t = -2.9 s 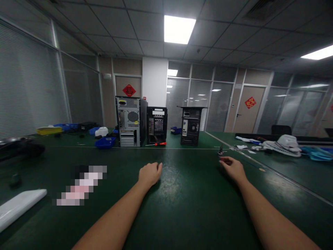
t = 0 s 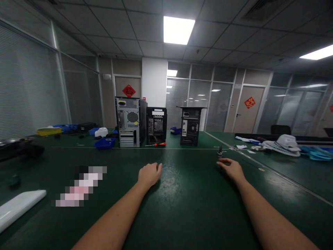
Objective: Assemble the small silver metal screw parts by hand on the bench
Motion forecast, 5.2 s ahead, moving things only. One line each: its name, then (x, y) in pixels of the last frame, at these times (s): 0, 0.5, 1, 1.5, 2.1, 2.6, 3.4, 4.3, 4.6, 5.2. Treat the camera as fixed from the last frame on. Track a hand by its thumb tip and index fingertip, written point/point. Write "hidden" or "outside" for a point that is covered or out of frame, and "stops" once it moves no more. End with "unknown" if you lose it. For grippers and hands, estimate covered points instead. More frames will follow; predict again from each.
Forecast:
small silver metal screw part: (220, 165) (217, 164) (186, 169) (181, 172) (177, 175) (176, 173) hidden hidden (218, 167) (218, 167)
left hand: (162, 164)/(158, 171) (162, 164)/(158, 171) (175, 176)/(173, 175) (175, 176)/(173, 177) (177, 179)/(175, 183) (178, 176)/(175, 182) (166, 166)/(166, 169) (159, 165)/(159, 168) stops
right hand: (218, 163)/(220, 161) (216, 166)/(216, 161) (188, 175)/(180, 165) (182, 178)/(175, 168) (180, 183)/(171, 172) (178, 177)/(173, 171) (201, 164)/(199, 160) (215, 162)/(214, 158) (221, 157)/(223, 151) (220, 159)/(223, 152)

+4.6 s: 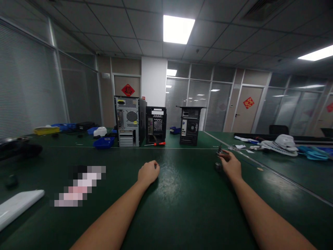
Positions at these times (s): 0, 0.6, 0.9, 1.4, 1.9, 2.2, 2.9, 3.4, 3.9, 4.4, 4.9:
small silver metal screw part: (218, 166) (218, 166) (218, 166) (218, 166) (217, 165) (217, 165) (218, 165) (218, 164) (192, 166) (176, 174) (171, 175)
left hand: (158, 165)/(158, 167) (158, 165)/(158, 167) (158, 165)/(158, 168) (159, 166)/(159, 168) (159, 166)/(158, 168) (159, 166)/(158, 168) (159, 166)/(159, 168) (159, 166)/(159, 168) (172, 171)/(171, 172) (176, 173)/(175, 178) (174, 174)/(173, 175)
right hand: (220, 157)/(222, 151) (219, 158)/(222, 152) (219, 159)/(222, 152) (219, 159)/(220, 152) (218, 159)/(218, 153) (217, 160)/(216, 156) (217, 161)/(217, 160) (212, 164)/(213, 163) (189, 172)/(186, 163) (176, 181)/(171, 169) (184, 171)/(177, 163)

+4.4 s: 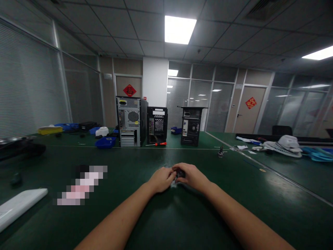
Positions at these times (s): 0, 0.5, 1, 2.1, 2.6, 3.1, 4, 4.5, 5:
small silver metal screw part: (177, 174) (172, 175) (177, 175) (221, 164) (224, 167) (223, 166) stops
left hand: (177, 173)/(176, 179) (175, 175)/(174, 176) (179, 175)/(176, 183) (161, 168)/(161, 170) stops
right hand: (177, 182)/(172, 169) (185, 172)/(178, 163) (177, 179)/(173, 168) (219, 163)/(218, 161) (221, 158)/(224, 157) (222, 161)/(223, 157) (220, 161)/(221, 158) (220, 162)/(220, 160) (221, 163)/(218, 160)

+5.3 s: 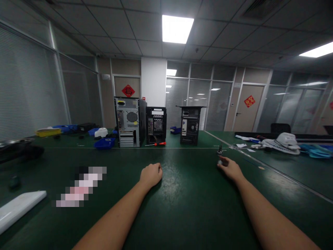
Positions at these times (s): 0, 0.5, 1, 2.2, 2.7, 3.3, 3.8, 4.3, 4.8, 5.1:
small silver metal screw part: (220, 162) (205, 162) (177, 173) (177, 174) hidden hidden (220, 166) (220, 165) (220, 165) (223, 166)
left hand: (161, 169)/(160, 170) (165, 169)/(165, 170) (175, 174)/(173, 174) (177, 176)/(174, 182) (171, 172)/(168, 177) (153, 168)/(150, 171) stops
right hand: (218, 165)/(220, 158) (205, 166)/(200, 156) (180, 179)/(171, 165) (178, 179)/(173, 172) (185, 173)/(180, 170) (216, 163)/(213, 163) (223, 160)/(223, 158) (221, 163)/(220, 161) (220, 163)/(220, 162) (225, 163)/(223, 161)

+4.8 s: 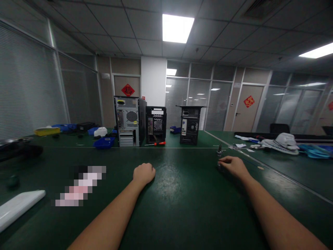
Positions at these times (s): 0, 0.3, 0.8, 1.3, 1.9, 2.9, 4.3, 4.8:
small silver metal screw part: (220, 165) (222, 166) (227, 167) (225, 165) (178, 173) (175, 172) hidden hidden
left hand: (154, 168)/(150, 172) (154, 168)/(150, 172) (153, 168)/(150, 172) (153, 168)/(150, 172) (174, 174)/(173, 172) (177, 174)/(176, 182) (155, 166)/(155, 169) (155, 168)/(156, 168)
right hand: (220, 163)/(219, 162) (224, 163)/(223, 161) (225, 162)/(228, 164) (223, 166)/(222, 160) (180, 178)/(174, 161) (178, 175)/(170, 168) (236, 159)/(237, 157) (232, 162)/(233, 161)

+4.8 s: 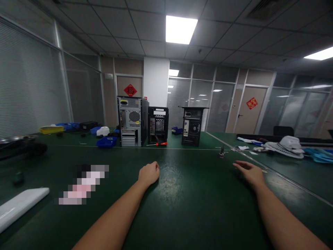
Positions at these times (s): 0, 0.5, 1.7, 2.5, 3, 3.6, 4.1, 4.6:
small silver metal screw part: hidden (238, 171) (239, 168) (239, 168) (238, 167) (238, 167) (239, 167) (194, 173)
left hand: (158, 168)/(158, 169) (153, 171)/(153, 172) (145, 169)/(141, 176) (145, 169)/(141, 176) (146, 170)/(141, 176) (146, 171)/(141, 176) (145, 171)/(141, 176) (163, 176)/(161, 176)
right hand: (236, 165)/(237, 163) (241, 164)/(241, 164) (240, 164)/(239, 160) (240, 165)/(238, 163) (237, 166)/(237, 165) (237, 166)/(239, 166) (235, 167)/(238, 165) (193, 174)/(187, 164)

